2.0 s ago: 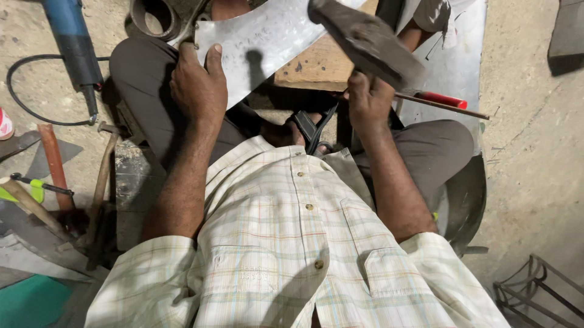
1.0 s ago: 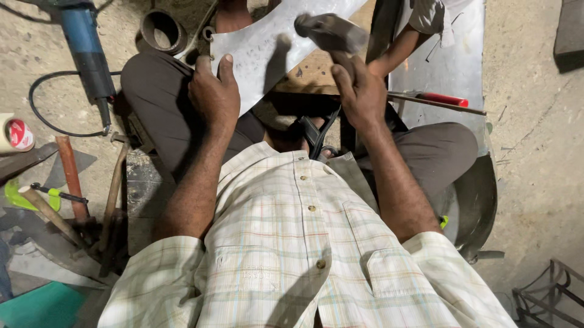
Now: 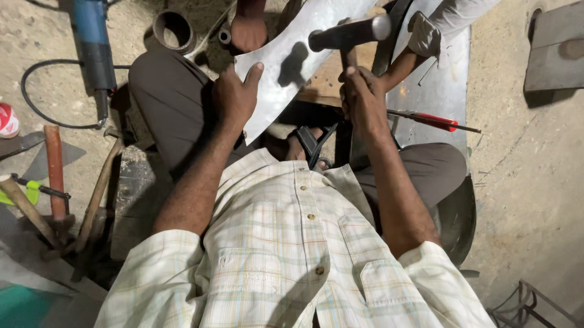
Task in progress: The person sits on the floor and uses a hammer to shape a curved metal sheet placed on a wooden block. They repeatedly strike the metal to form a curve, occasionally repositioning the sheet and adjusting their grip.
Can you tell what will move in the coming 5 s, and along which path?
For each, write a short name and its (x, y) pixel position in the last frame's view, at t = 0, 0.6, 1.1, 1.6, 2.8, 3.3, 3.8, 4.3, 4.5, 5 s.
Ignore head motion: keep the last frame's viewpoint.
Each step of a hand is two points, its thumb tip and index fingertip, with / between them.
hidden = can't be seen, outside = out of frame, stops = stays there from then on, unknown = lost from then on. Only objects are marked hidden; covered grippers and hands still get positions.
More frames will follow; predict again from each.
curved silver metal sheet: (297, 41) (297, 60) (303, 59) (305, 62) (317, 40) (311, 39) (313, 38) (316, 36) (316, 37) (304, 49)
steel-headed hammer with wooden handle: (349, 44) (385, 54) (370, 50) (382, 50) (361, 76) (351, 66) (346, 69) (350, 66) (442, 55) (443, 73)
left hand: (262, 66)/(241, 73) (267, 66)/(245, 72) (275, 66)/(254, 67) (279, 67)/(261, 67) (284, 61)/(263, 59) (283, 52)/(258, 49) (288, 40)/(261, 35) (287, 46)/(261, 38) (284, 54)/(261, 44) (269, 58)/(244, 47)
right hand: (352, 69)/(343, 80) (390, 73)/(369, 85) (374, 77)/(360, 90) (381, 73)/(367, 80) (357, 89)/(355, 85) (360, 81)/(357, 82) (354, 86)/(352, 89) (358, 87)/(352, 91) (417, 97)/(398, 95) (405, 110)/(387, 106)

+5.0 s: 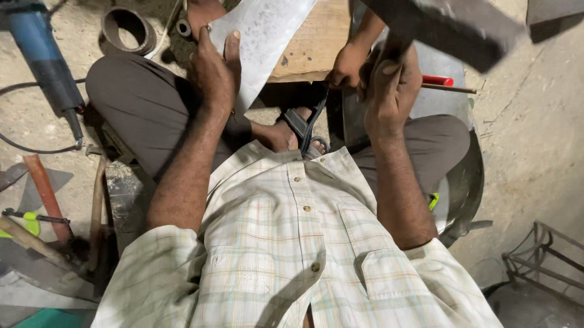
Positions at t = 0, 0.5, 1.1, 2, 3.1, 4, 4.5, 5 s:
curved silver metal sheet: (272, 20) (264, 28) (262, 35) (267, 20) (254, 30) (259, 40) (259, 34) (249, 41)
steel-headed hammer with wooden handle: (429, 23) (415, 46) (361, 52) (404, 39) (315, 27) (348, 44) (338, 42) (321, 49)
left hand: (235, 38)/(206, 29) (228, 47)/(199, 36) (231, 50)/(201, 44) (221, 55)/(191, 49) (214, 58)/(184, 53) (211, 82)/(177, 80) (201, 83)/(169, 74) (186, 90)/(154, 82)
right hand: (391, 73)/(371, 71) (380, 84)/(361, 71) (346, 75)/(340, 64) (384, 79)/(369, 62) (319, 53)/(328, 62) (350, 76)/(337, 67) (336, 69)/(336, 56) (322, 64)/(329, 69)

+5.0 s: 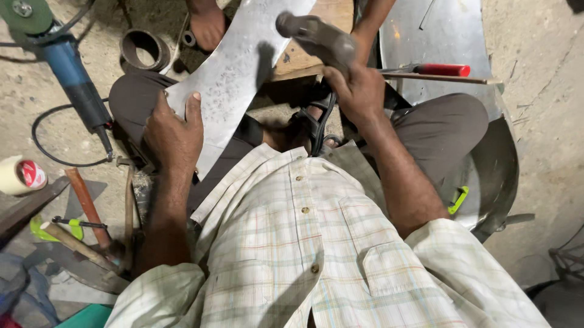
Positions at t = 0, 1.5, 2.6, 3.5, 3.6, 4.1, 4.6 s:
curved silver metal sheet: (254, 46) (246, 59) (285, 22) (278, 27) (279, 31) (300, 18) outside
steel-headed hammer with wooden handle: (321, 46) (315, 35) (348, 58) stops
left hand: (197, 99)/(168, 94) (190, 111)/(163, 112) (154, 151)/(170, 171) (179, 153)/(187, 155) (206, 168)/(198, 155) (270, 172)/(272, 160) (311, 137)/(295, 38)
right hand: (325, 61)/(335, 64) (320, 64)/(330, 77) (247, 113)/(245, 98) (297, 43)/(263, 53) (303, 23)/(254, 42) outside (303, 3)/outside

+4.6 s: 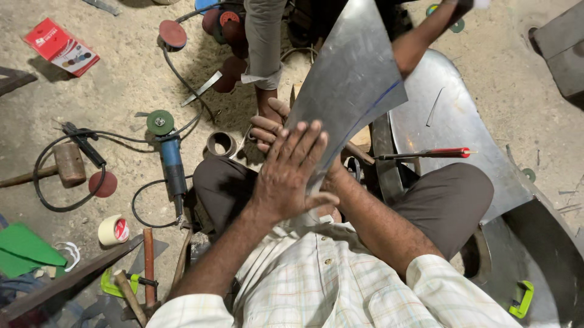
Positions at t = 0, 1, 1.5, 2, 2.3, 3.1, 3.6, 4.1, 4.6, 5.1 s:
curved silver metal sheet: (338, 96) (314, 128) (300, 106) (280, 138) (277, 130) (308, 126) (311, 125) (316, 134) (320, 144) (321, 144)
steel-headed hammer with wooden handle: (356, 152) (356, 152) (356, 152) (356, 152) (356, 152) (330, 156) (378, 128) (354, 124) (337, 128) (340, 132)
left hand: (333, 202)/(319, 136) (251, 174)/(260, 180) (257, 163)/(232, 141) (220, 157)/(193, 162) (234, 163)/(221, 174) (274, 137)/(251, 140) (282, 129)/(255, 122) (287, 142)/(260, 144) (294, 150)/(270, 153) (293, 153)/(269, 159)
right hand: (324, 117)/(275, 106) (330, 143)/(329, 134) (315, 143)/(314, 128) (312, 130)/(303, 118) (350, 155)/(360, 131) (343, 180)/(346, 175) (386, 157)/(385, 146) (375, 153)/(376, 161) (361, 155)/(359, 155) (372, 154)/(361, 152)

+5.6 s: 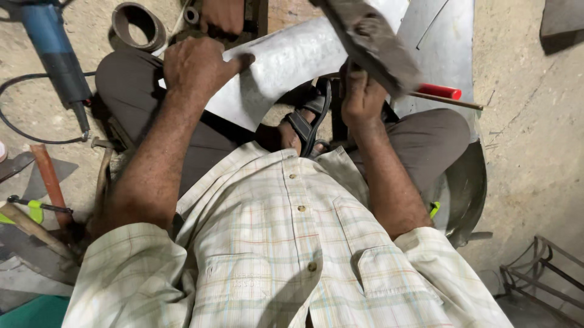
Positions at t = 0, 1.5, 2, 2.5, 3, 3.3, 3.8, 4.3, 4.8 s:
curved silver metal sheet: (292, 55) (284, 10) (274, 17) (266, 41) (260, 48) (248, 43) (242, 27) (233, 22) (244, 31)
steel-headed hammer with wooden handle: (367, 44) (314, 37) (333, 22) (341, 19) (353, 23) (325, 32) (339, 13) (363, 5) (335, 32)
left hand: (251, 64)/(216, 71) (235, 24)/(198, 36) (228, 32)/(189, 39) (232, 42)/(193, 55) (223, 53)/(184, 64) (206, 47)/(167, 61) (199, 34)/(156, 50) (188, 28)/(144, 47) (199, 36)/(154, 51)
right hand: (362, 71)/(356, 53) (321, 58)/(328, 66) (340, 50)/(338, 59) (350, 56)/(343, 73) (356, 57)/(348, 67) (329, 54)/(332, 67) (344, 47)/(341, 64) (368, 42)/(357, 56) (334, 61)/(344, 65)

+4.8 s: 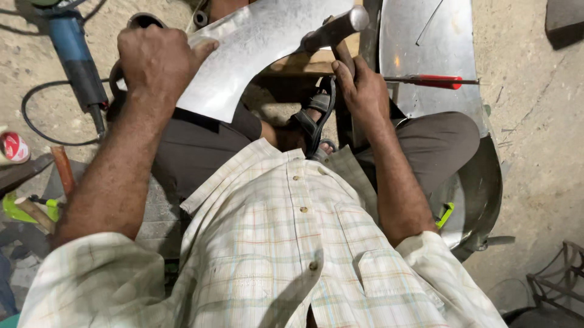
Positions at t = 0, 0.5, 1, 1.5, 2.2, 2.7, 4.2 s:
curved silver metal sheet: (251, 41) (268, 33) (260, 52) (264, 62) (252, 71) (247, 77) (237, 83)
steel-headed hammer with wooden handle: (338, 38) (372, 16) (349, 12) (360, 8) (328, 27) outside (397, 41)
left hand: (208, 47)/(167, 62) (245, 39)/(207, 43) (240, 59)/(205, 57) (252, 66)/(218, 72) (240, 78)/(205, 83) (230, 83)/(196, 87) (209, 101)/(173, 108)
right hand: (338, 66)/(349, 70) (373, 50)/(358, 60) (353, 47)/(346, 60) (362, 43)/(353, 51) (336, 48)/(343, 64) (355, 22)/(353, 46) (379, 48)/(361, 58)

